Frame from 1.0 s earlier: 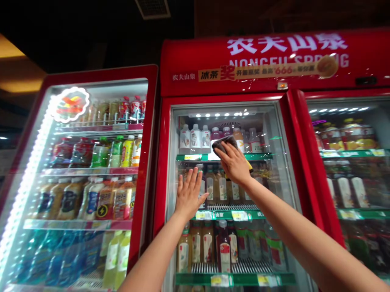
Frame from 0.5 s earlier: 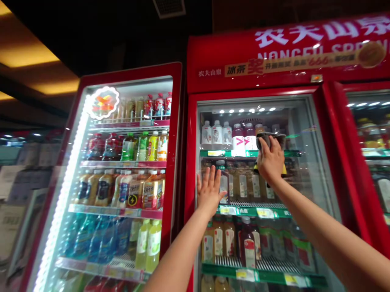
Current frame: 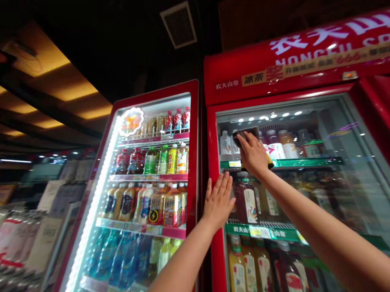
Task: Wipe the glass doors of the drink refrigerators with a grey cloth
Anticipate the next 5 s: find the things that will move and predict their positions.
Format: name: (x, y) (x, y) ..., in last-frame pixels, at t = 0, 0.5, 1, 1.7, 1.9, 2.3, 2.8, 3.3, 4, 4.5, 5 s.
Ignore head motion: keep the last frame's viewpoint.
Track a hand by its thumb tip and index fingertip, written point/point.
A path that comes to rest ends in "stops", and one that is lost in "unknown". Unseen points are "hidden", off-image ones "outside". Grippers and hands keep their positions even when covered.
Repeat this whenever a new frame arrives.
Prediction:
dark grey cloth with yellow backing: (248, 141) (214, 117) (183, 138) (184, 143) (191, 134) (179, 140) (158, 144) (165, 139) (145, 150) (129, 148) (132, 149)
left hand: (234, 198)/(232, 177) (214, 188)/(215, 170) (188, 174)/(188, 165) (145, 176)/(141, 164) (144, 178)/(139, 168) (143, 179)/(139, 168) (144, 178)/(140, 168) (143, 180)/(138, 169) (116, 176)/(113, 166) (116, 178)/(112, 168) (115, 179)/(111, 168)
right hand: (241, 150)/(236, 137) (207, 125)/(203, 121) (181, 146)/(177, 141) (181, 152)/(178, 142) (186, 139)/(187, 128) (178, 146)/(175, 139) (158, 153)/(153, 146) (159, 144)/(161, 135) (145, 158)/(143, 153) (126, 154)/(126, 148) (128, 152)/(129, 145)

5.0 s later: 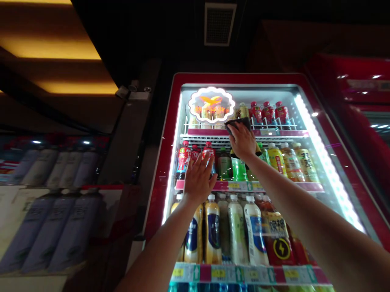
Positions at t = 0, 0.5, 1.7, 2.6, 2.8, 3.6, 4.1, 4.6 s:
dark grey cloth with yellow backing: (240, 130) (223, 125) (193, 129) (166, 149) (171, 133) (216, 136) (188, 126) (176, 135)
left hand: (216, 174)/(215, 155) (214, 175)/(215, 155) (178, 197)/(176, 176) (182, 203)/(177, 179) (182, 204)/(177, 180) (180, 201)/(177, 179) (181, 202)/(177, 179) (182, 204)/(177, 179)
right hand: (231, 135)/(228, 125) (216, 134)/(210, 126) (187, 134)/(180, 130) (164, 160)/(154, 157) (165, 142)/(158, 138) (206, 143)/(204, 132) (179, 133)/(175, 124) (167, 144)/(162, 140)

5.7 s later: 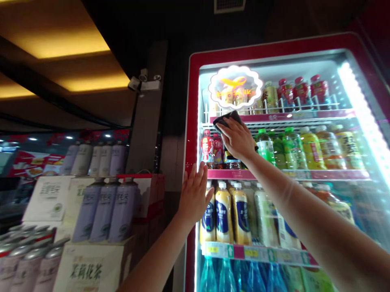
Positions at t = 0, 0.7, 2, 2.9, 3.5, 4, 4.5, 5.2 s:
dark grey cloth with yellow backing: (230, 125) (255, 122) (297, 118) (321, 105) (342, 104) (342, 102) (374, 112) outside
left hand: (212, 187)/(208, 166) (216, 187)/(217, 166) (284, 164)/(290, 141) (285, 163)/(295, 140) (294, 162)/(309, 139) (334, 165)/(351, 142) (346, 165)/(364, 140) (349, 165)/(360, 139)
right hand: (224, 133)/(217, 124) (246, 129)/(240, 119) (289, 128)/(280, 118) (313, 110)/(302, 100) (338, 111)/(323, 101) (335, 110)/(323, 100) (364, 119)/(352, 107) outside/(388, 108)

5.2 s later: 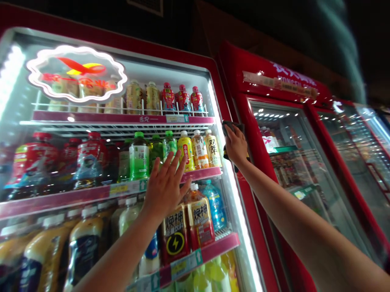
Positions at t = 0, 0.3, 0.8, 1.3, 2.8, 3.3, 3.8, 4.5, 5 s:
dark grey cloth with yellow backing: (233, 133) (231, 130) (237, 146) (229, 135) (219, 151) (190, 149) (167, 142) (144, 157) (125, 148)
left hand: (190, 178)/(189, 154) (188, 178)/(189, 155) (190, 178)/(189, 155) (189, 179)/(188, 156) (177, 191)/(179, 167) (126, 208)/(131, 181) (110, 217)/(110, 187) (108, 220)/(110, 190) (107, 227)/(110, 194)
right hand: (228, 137)/(226, 126) (227, 134)/(223, 122) (232, 152)/(229, 139) (218, 140)/(218, 128) (217, 161)/(208, 149) (192, 161)/(182, 145) (164, 155)/(152, 144) (148, 172)/(132, 163) (120, 163)/(111, 152)

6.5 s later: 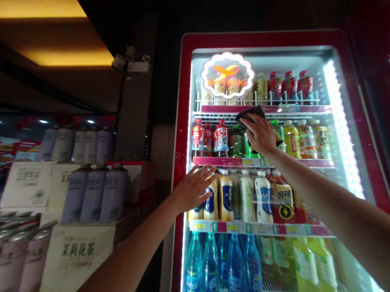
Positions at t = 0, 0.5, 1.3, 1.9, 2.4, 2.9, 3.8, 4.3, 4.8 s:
dark grey cloth with yellow backing: (253, 120) (226, 128) (186, 117) (185, 124) (185, 127) (222, 137) (233, 137) (252, 134) (256, 134)
left hand: (211, 193)/(219, 177) (209, 190)/(215, 175) (198, 181)/(197, 160) (192, 177)/(181, 159) (193, 178)/(182, 160) (193, 176)/(185, 158) (202, 181)/(202, 161) (224, 176)/(222, 153) (238, 173)/(238, 151)
right hand: (247, 129)/(239, 119) (226, 140)/(215, 133) (181, 125)/(173, 120) (185, 136)/(173, 131) (184, 139)/(174, 136) (215, 148)/(207, 136) (230, 148)/(221, 136) (248, 144)/(240, 133) (254, 147)/(244, 136)

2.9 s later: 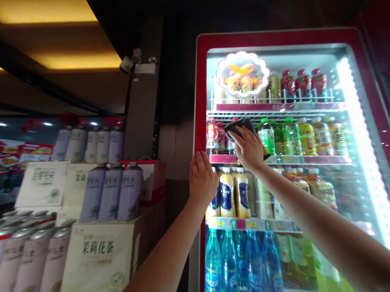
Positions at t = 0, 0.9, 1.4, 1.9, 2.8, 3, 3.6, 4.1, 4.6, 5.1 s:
dark grey cloth with yellow backing: (241, 132) (253, 132) (271, 128) (275, 129) (312, 135) (316, 124) (364, 123) (366, 120) (373, 119) outside
left hand: (213, 171)/(205, 153) (222, 176)/(221, 156) (243, 171)/(242, 148) (257, 167)/(258, 145) (274, 170)/(284, 147) (284, 166)/(295, 143) (312, 165)/(323, 144) (324, 160)/(342, 139) (325, 160)/(347, 139) (327, 159)/(342, 140)
right hand: (234, 143)/(226, 132) (250, 143)/(240, 131) (267, 139)/(258, 129) (273, 142)/(263, 131) (304, 148)/(299, 130) (311, 136)/(302, 121) (356, 131)/(349, 116) (357, 127)/(351, 112) (366, 126)/(356, 113) (387, 138)/(378, 123)

